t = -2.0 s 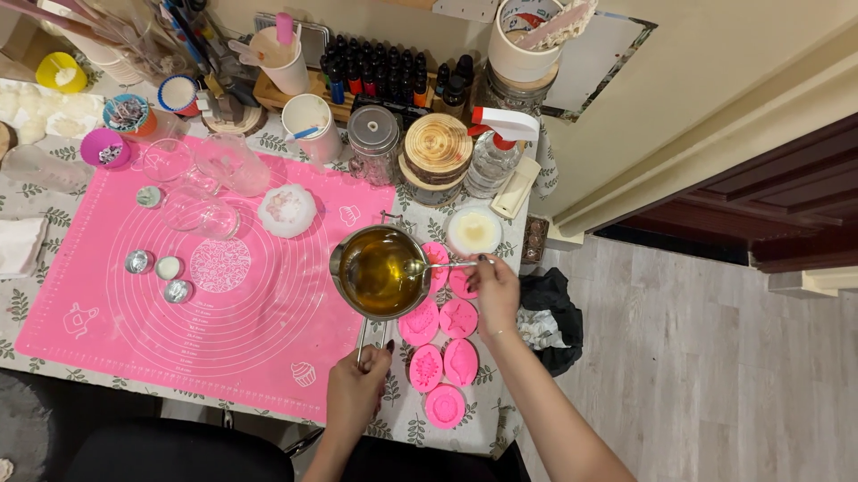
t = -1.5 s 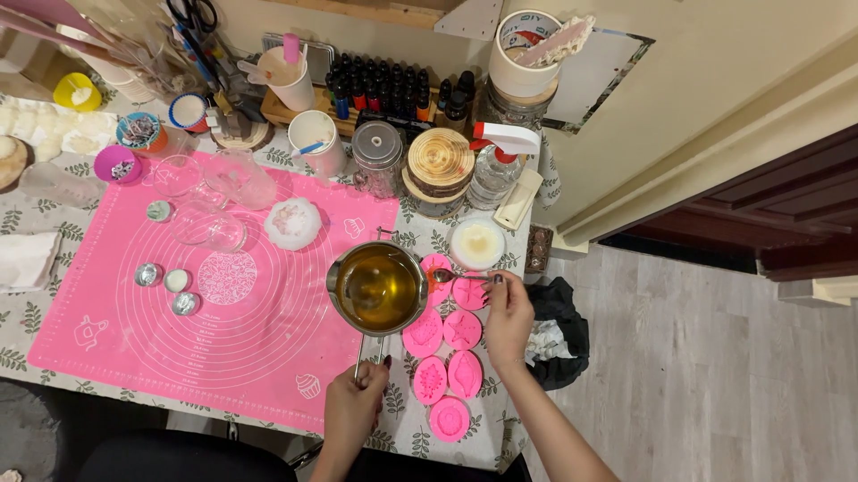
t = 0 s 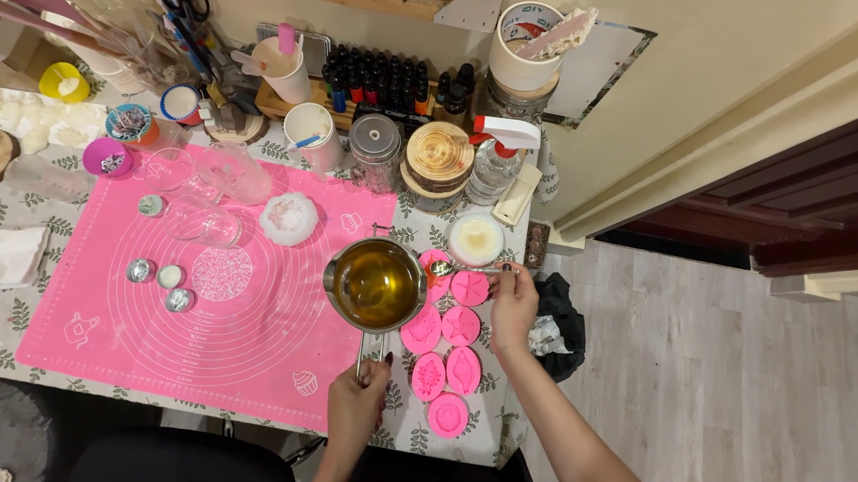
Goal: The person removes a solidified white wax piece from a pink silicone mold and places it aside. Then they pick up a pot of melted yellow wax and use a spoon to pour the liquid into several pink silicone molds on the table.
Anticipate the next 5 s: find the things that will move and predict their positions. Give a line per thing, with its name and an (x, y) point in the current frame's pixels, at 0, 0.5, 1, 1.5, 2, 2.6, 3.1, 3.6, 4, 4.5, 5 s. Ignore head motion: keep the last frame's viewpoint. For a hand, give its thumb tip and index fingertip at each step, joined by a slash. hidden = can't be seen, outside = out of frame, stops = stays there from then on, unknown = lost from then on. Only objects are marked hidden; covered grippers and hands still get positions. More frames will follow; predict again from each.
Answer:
steel melting pot with wire handle: (375, 285) (380, 283) (383, 283) (381, 283) (373, 287) (371, 288) (372, 289) (372, 291) (374, 291) (398, 292) (408, 289)
small metal spoon: (471, 269) (466, 267) (436, 277) (458, 271) (470, 274) (473, 272) (508, 287) (504, 299) (496, 300) (456, 294) (469, 290)
left hand: (384, 366)/(378, 389) (387, 364)/(378, 389) (390, 363)/(385, 385) (389, 361)/(384, 386) (383, 367)/(380, 393) (383, 367)/(382, 391) (383, 368)/(382, 393) (383, 372)/(382, 398) (385, 373)/(380, 400) (404, 373)/(395, 401) (412, 373)/(407, 396)
right hand: (505, 271)/(496, 266) (498, 274)/(491, 266) (464, 271)/(456, 267) (492, 266)/(482, 262) (504, 272)/(495, 269) (508, 271)/(498, 269) (542, 290)/(534, 286) (536, 308)/(530, 300) (520, 315)/(514, 304) (490, 292)/(482, 285) (507, 288)/(496, 285)

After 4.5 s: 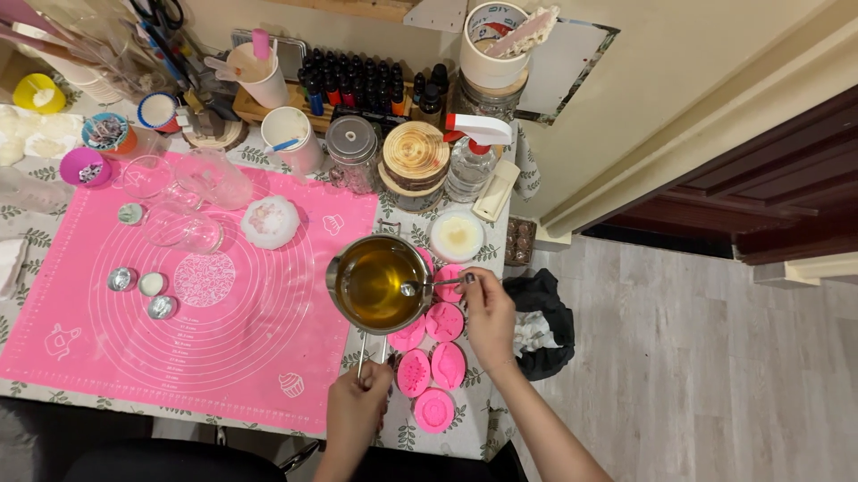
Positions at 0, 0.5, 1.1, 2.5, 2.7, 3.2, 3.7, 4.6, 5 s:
steel melting pot with wire handle: (381, 284) (391, 280) (367, 276) (390, 278) (394, 279) (377, 277) (365, 279) stops
small metal spoon: (438, 284) (453, 281) (489, 279) (440, 272) (436, 277) (475, 271) (486, 282) (478, 286) (459, 270)
right hand: (472, 281)/(464, 274) (490, 277)/(479, 274) (526, 281)/(518, 276) (472, 268)/(464, 263) (473, 270)/(464, 266) (512, 271)/(503, 268) (524, 285)/(517, 280) (505, 294)/(498, 286) (496, 272)/(487, 267)

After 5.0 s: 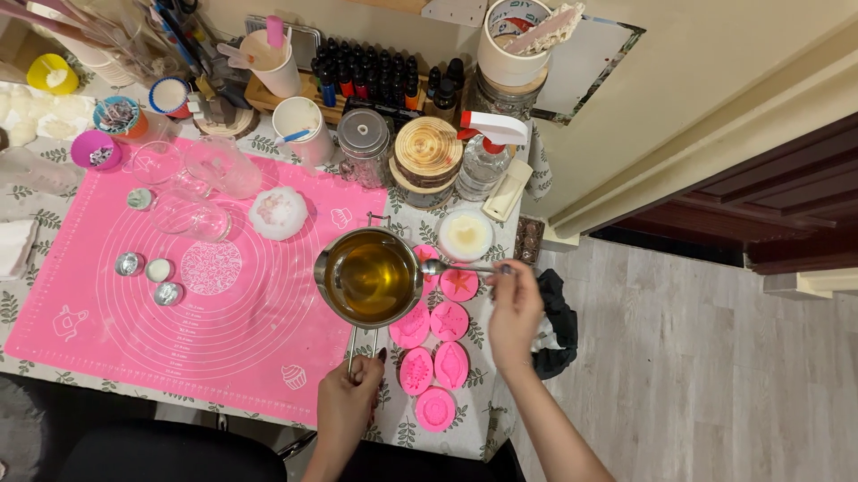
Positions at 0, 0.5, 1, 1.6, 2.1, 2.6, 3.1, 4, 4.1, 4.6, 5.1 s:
steel melting pot with wire handle: (369, 277) (375, 276) (366, 276) (364, 278) (347, 293) (329, 304) (321, 300) stops
small metal spoon: (464, 269) (418, 276) (484, 277) (493, 284) (468, 303) (430, 323) (428, 319) (428, 317) stops
left hand: (377, 361)/(366, 390) (381, 359)/(373, 386) (375, 358)/(369, 388) (373, 361)/(362, 389) (356, 375)/(353, 403) (339, 389)/(334, 415) (329, 384)/(324, 415) (326, 386)/(316, 419) (328, 386)/(321, 417) stops
right hand: (502, 273)/(493, 267) (454, 269)/(446, 267) (522, 279)/(513, 274) (531, 288)/(523, 282) (503, 303)/(494, 298) (455, 333)/(450, 322) (457, 318)/(456, 313) (458, 314)/(454, 313) (457, 312)/(452, 311) (452, 317)/(450, 308) (449, 319)/(448, 308)

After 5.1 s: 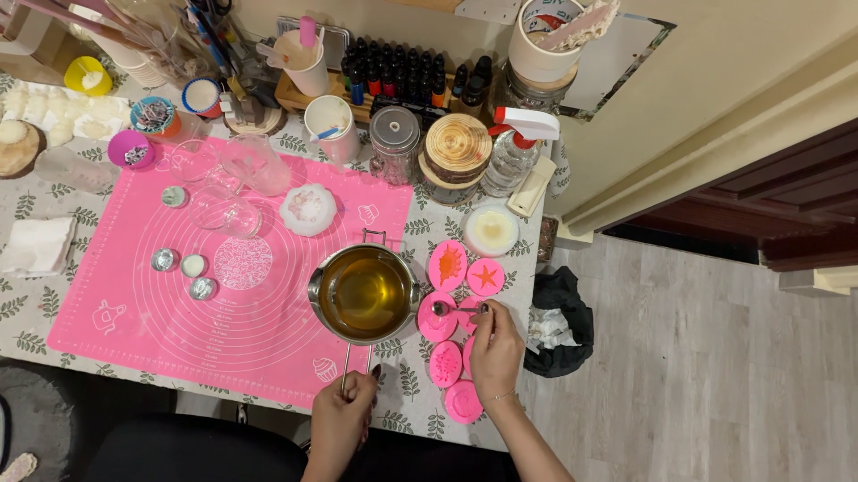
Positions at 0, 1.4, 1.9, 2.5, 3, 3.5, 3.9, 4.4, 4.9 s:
steel melting pot with wire handle: (365, 295) (398, 301) (389, 306) (368, 300) (377, 300) (390, 296) (375, 302) (371, 303) (386, 303)
small metal spoon: (460, 309) (437, 305) (462, 310) (465, 317) (439, 306) (429, 307) (470, 311) (468, 312) (429, 303)
left hand: (372, 376)/(368, 404) (394, 386)/(386, 408) (386, 388)/(382, 407) (373, 380)/(369, 409) (377, 381)/(371, 405) (387, 380)/(379, 405) (375, 385)/(371, 406) (371, 385)/(368, 408) (383, 386)/(377, 408)
right hand: (488, 312)/(485, 302) (472, 301)/(464, 294) (497, 308)/(487, 303) (495, 322)/(489, 314) (476, 305)/(467, 299) (465, 305)/(456, 301) (505, 309)/(493, 306) (503, 315)/(496, 310) (461, 296)/(454, 293)

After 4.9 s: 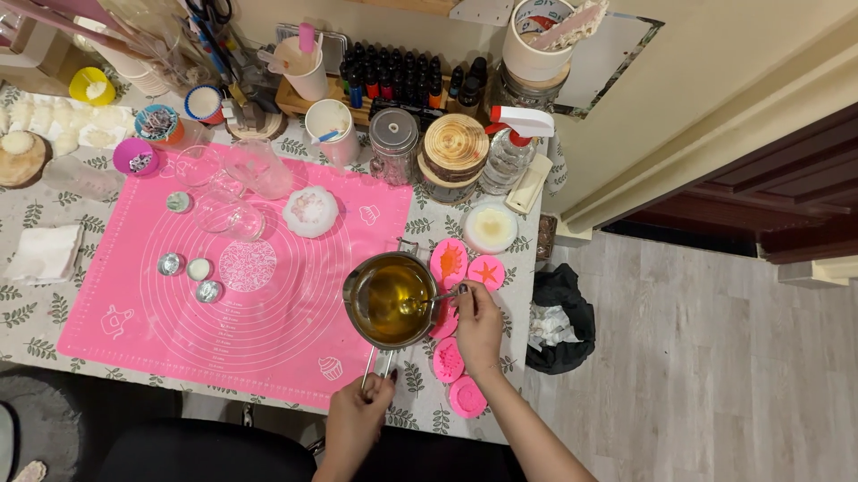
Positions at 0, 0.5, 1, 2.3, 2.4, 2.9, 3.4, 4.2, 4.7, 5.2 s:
steel melting pot with wire handle: (391, 300) (385, 303) (377, 305) (381, 303) (381, 303) (378, 302) (382, 302) (368, 301) (370, 303) (380, 303)
small metal spoon: (434, 299) (470, 302) (466, 311) (466, 300) (478, 301) (470, 310) (427, 299) (469, 306) (463, 309) (418, 305)
left hand: (391, 381)/(386, 403) (386, 384)/(380, 406) (380, 384)/(377, 407) (383, 384)/(378, 404) (383, 384)/(378, 405) (381, 383)/(377, 404) (384, 382)/(379, 404) (372, 381)/(368, 404) (374, 383)/(366, 410) (380, 384)/(373, 406)
right hand: (465, 291)/(458, 288) (505, 299)/(495, 296) (492, 320)/(487, 310) (499, 298)/(489, 294) (510, 300)/(499, 296) (500, 317)/(494, 309) (458, 291)/(452, 287) (503, 302)/(495, 299) (489, 319)/(484, 308) (445, 294)/(440, 290)

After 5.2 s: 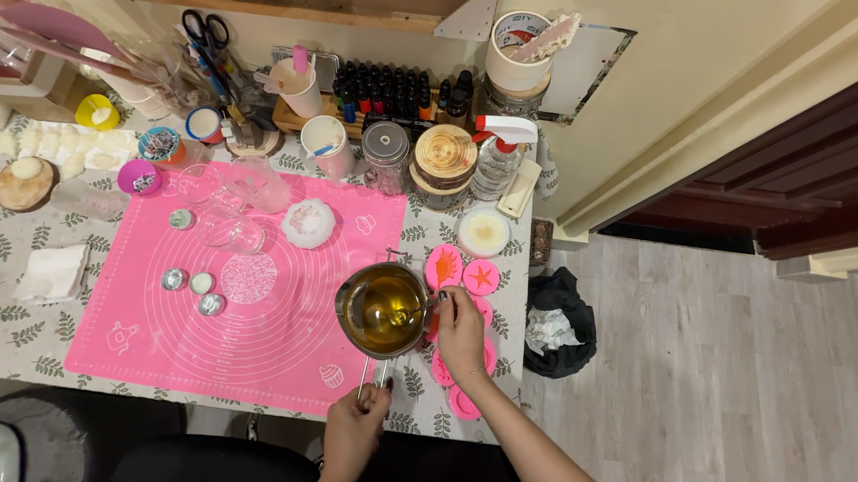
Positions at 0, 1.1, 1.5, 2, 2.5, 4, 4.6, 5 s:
small metal spoon: (420, 309) (461, 315) (455, 296) (430, 311) (474, 311) (474, 311) (504, 315) (502, 314)
right hand: (446, 297)/(441, 294) (484, 323)/(480, 314) (488, 299)/(482, 291) (460, 303)/(451, 299) (507, 309)/(499, 305) (510, 308)/(500, 304) (535, 319)/(528, 314) (529, 323)/(524, 314)

